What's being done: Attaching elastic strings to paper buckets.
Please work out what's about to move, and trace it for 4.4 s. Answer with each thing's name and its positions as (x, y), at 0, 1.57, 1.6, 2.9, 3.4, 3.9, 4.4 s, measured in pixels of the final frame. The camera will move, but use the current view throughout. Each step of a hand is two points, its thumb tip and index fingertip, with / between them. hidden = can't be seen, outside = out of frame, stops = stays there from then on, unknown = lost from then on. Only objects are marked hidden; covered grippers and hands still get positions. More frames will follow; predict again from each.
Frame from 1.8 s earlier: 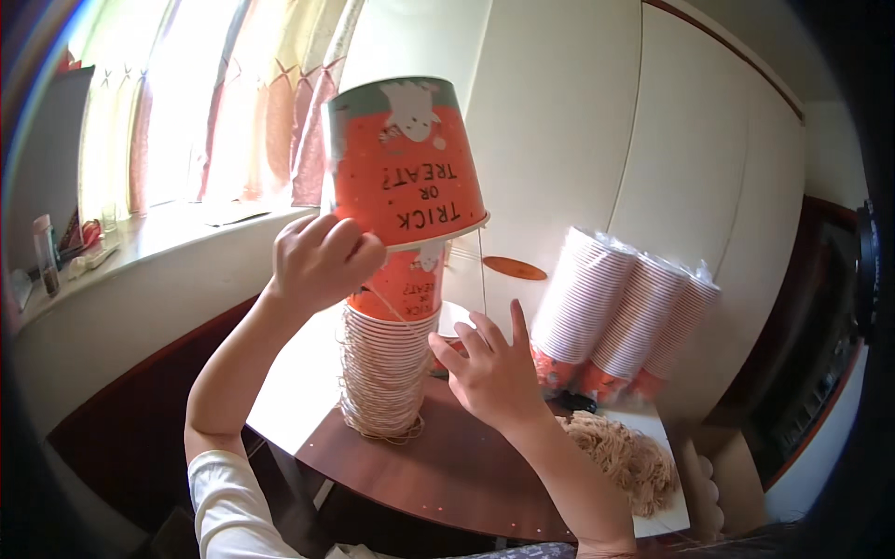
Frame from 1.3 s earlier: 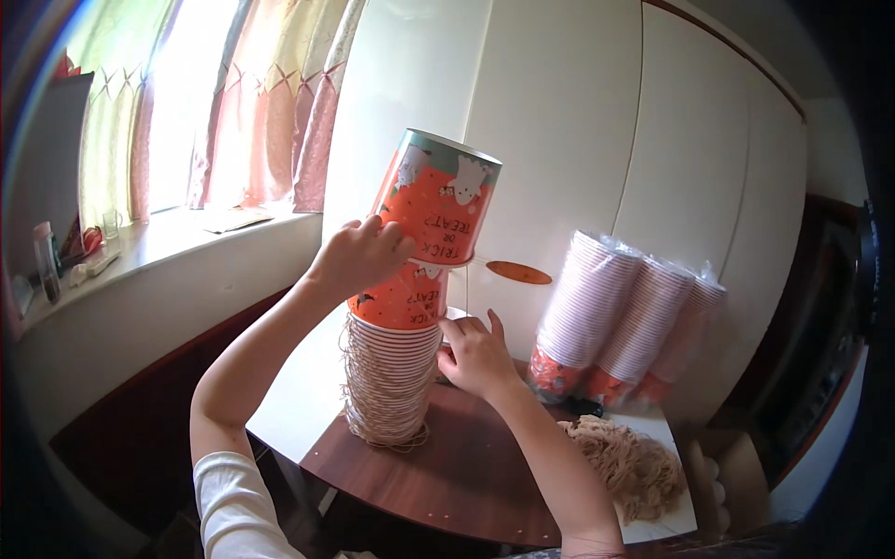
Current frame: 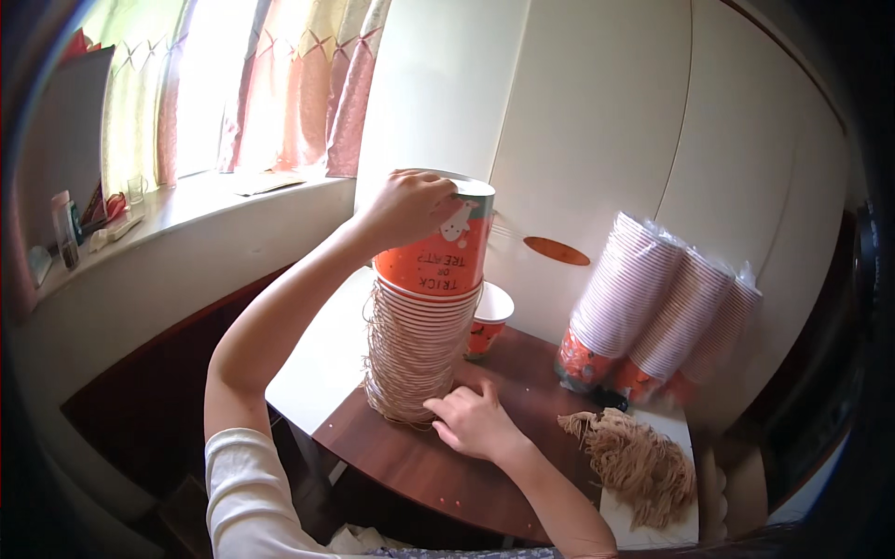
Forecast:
orange Halloween paper bucket: (489, 310) (473, 317) (479, 320) (586, 393) (529, 336) (541, 356) (541, 356)
orange Halloween paper bucket: (482, 338) (468, 345) (473, 348) (567, 444) (546, 442) (526, 434) (526, 434)
left hand: (459, 207)/(454, 198) (496, 322)/(492, 323) (500, 326)/(496, 326) (578, 360)/(586, 343) (538, 363)/(545, 356) (532, 357)/(533, 351) (508, 416)/(517, 393)
right hand: (439, 422)/(434, 402) (703, 538)/(720, 521) (704, 536)/(722, 518) (552, 464)/(575, 447) (541, 478)/(550, 472) (595, 443)/(596, 437) (600, 477)/(598, 476)

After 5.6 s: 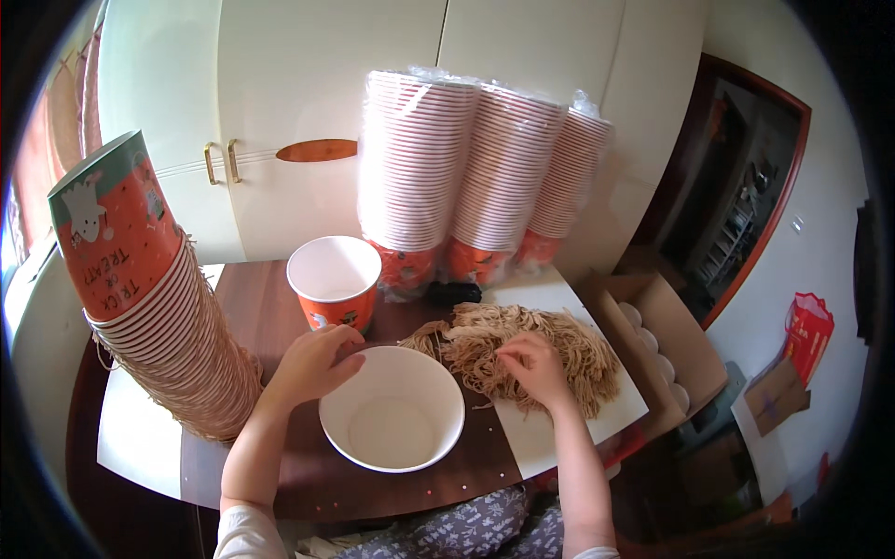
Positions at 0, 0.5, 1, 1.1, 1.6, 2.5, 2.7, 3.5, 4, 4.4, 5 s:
orange Halloween paper bucket: (392, 408) (394, 408) (402, 409) (409, 396) (466, 365) (489, 332) (502, 341) (514, 358) stops
tan elastic string: (501, 358) (524, 361) (478, 437) (468, 424) (430, 412) (436, 401) (444, 402) (445, 408) (447, 406) (444, 405) (439, 409)
left hand: (361, 358)/(357, 342) (367, 359)/(360, 340) (362, 365)/(362, 350) (365, 359)/(368, 345) (390, 367)/(378, 351) (411, 405)/(398, 384) (422, 417)/(408, 393) (429, 424)/(417, 399) stops
right hand: (505, 357)/(503, 351) (532, 353)/(530, 351) (499, 416)/(499, 410) (492, 417)/(488, 410) (441, 415)/(440, 410) (455, 409)/(452, 397) (459, 407)/(459, 394) (458, 411)/(462, 404) (461, 412)/(466, 412) (460, 411)/(464, 413) (457, 418)/(457, 419)

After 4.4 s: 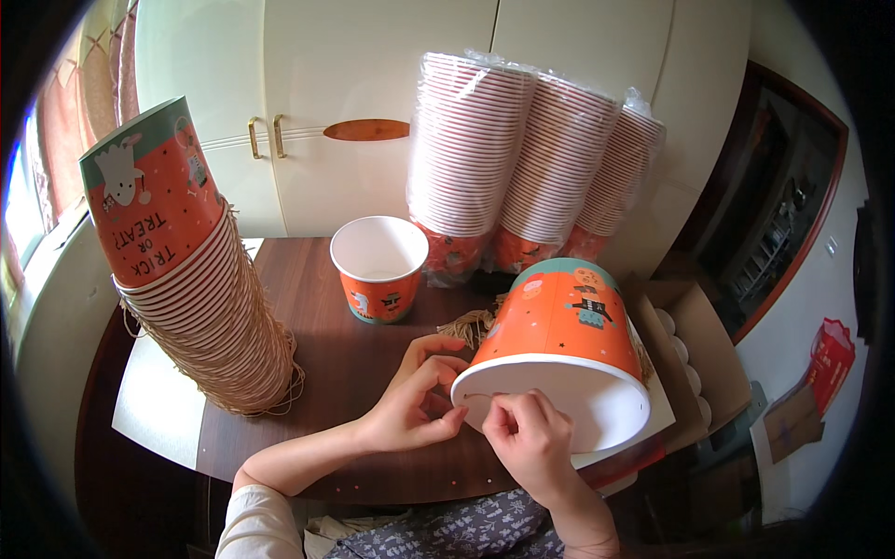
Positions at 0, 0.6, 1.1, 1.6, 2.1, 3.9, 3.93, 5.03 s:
orange Halloween paper bucket: (555, 352) (554, 350) (554, 352) (549, 358) (504, 351) (462, 387) (456, 390) (467, 379)
tan elastic string: (484, 395) (478, 399) (471, 399) (477, 399) (483, 399) (457, 434) (451, 438) hidden
left hand: (466, 413)/(457, 388) (465, 411)/(456, 386) (469, 413)/(462, 389) (463, 397)/(465, 376) (469, 401)/(472, 385) (425, 400)/(417, 401) (425, 409)/(419, 404) (459, 430)/(455, 406)
right hand: (499, 403)/(504, 405) (495, 409)/(496, 411) (484, 409)/(483, 403) (477, 413)/(477, 400) (496, 403)/(499, 404) (433, 458)/(425, 440) (427, 462)/(419, 444) (440, 425)/(442, 411)

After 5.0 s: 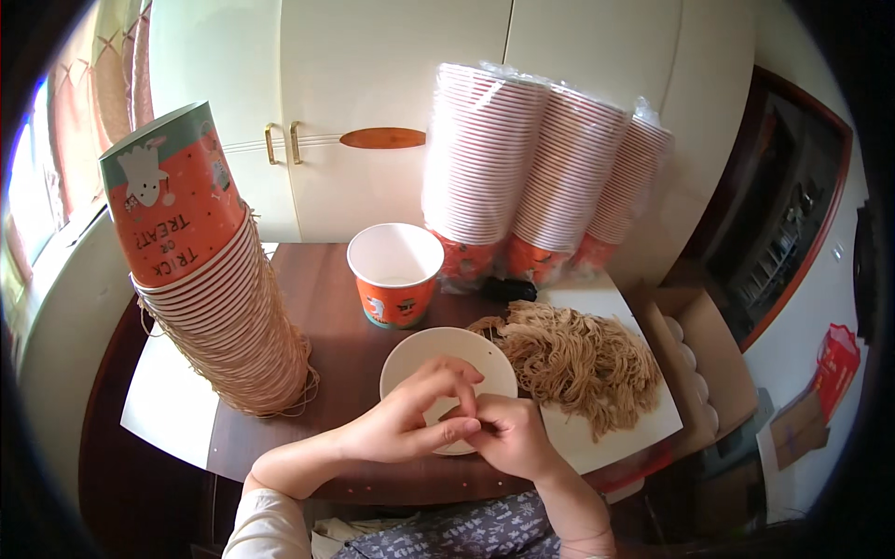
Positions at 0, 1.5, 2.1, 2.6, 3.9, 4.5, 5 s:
tan elastic string: hidden (568, 396) (467, 373) (472, 397) (439, 425) (449, 416) (453, 415)
left hand: (472, 430)/(469, 407) (493, 364)/(509, 379) (471, 440)/(485, 432) (460, 391)/(470, 405) (452, 392)/(445, 402) (456, 397)/(449, 403) (457, 403)/(448, 400)
right hand: (453, 426)/(456, 412) (623, 360)/(618, 353) (456, 303)/(457, 296) (473, 384)/(481, 369) (434, 463)/(436, 459) (450, 428)/(458, 415) (458, 424)/(462, 417)

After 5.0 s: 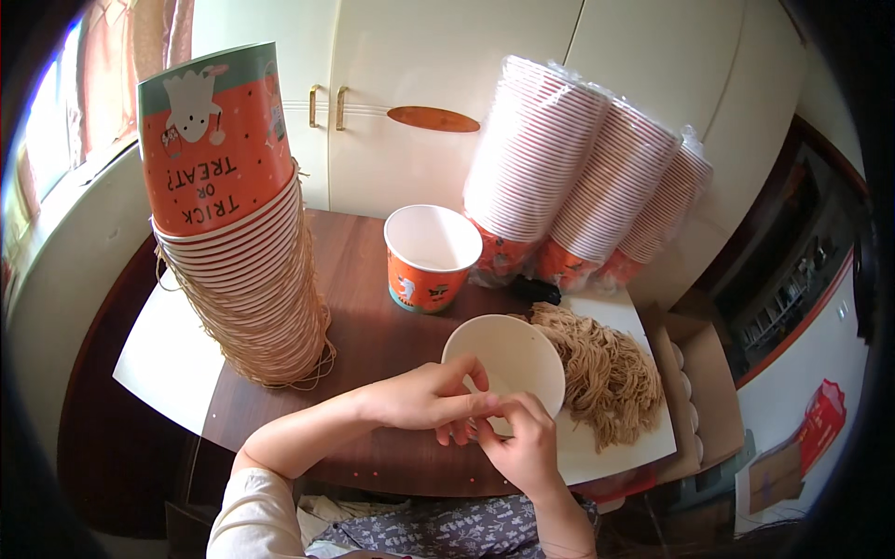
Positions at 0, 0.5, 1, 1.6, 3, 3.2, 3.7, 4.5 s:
left hand: (494, 398)/(479, 394) (460, 430)/(438, 419) (464, 421)/(453, 416) (469, 418)/(471, 407) (475, 413)/(485, 399) (478, 414)/(484, 399) (481, 410)/(479, 401) (487, 411)/(479, 405)
right hand: (483, 418)/(490, 412) (488, 419)/(495, 415) (485, 417)/(490, 405) (488, 413)/(496, 406) (493, 412)/(501, 406) (493, 411)/(502, 406) (495, 409)/(504, 402) (499, 405)/(510, 395)

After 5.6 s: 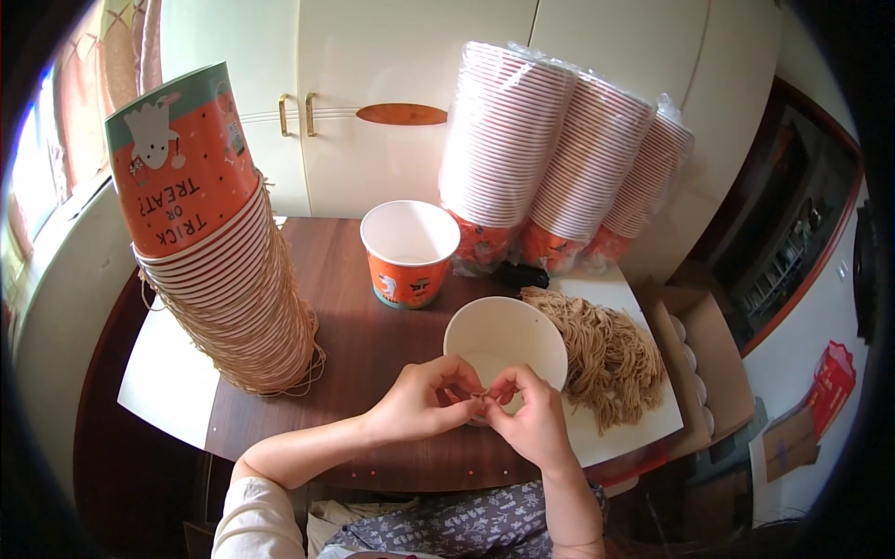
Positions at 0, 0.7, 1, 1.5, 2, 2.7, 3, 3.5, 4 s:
tan elastic string: (482, 397) (476, 392) (476, 390) (465, 378) (480, 391) (484, 397) stops
left hand: (476, 401)/(472, 389) (473, 389)/(471, 380) (472, 381)/(466, 374) (470, 383)/(465, 370) (473, 393)/(475, 378) (475, 395)/(477, 392) (476, 391)/(480, 388) (474, 389)/(473, 387) (476, 398)/(476, 399)

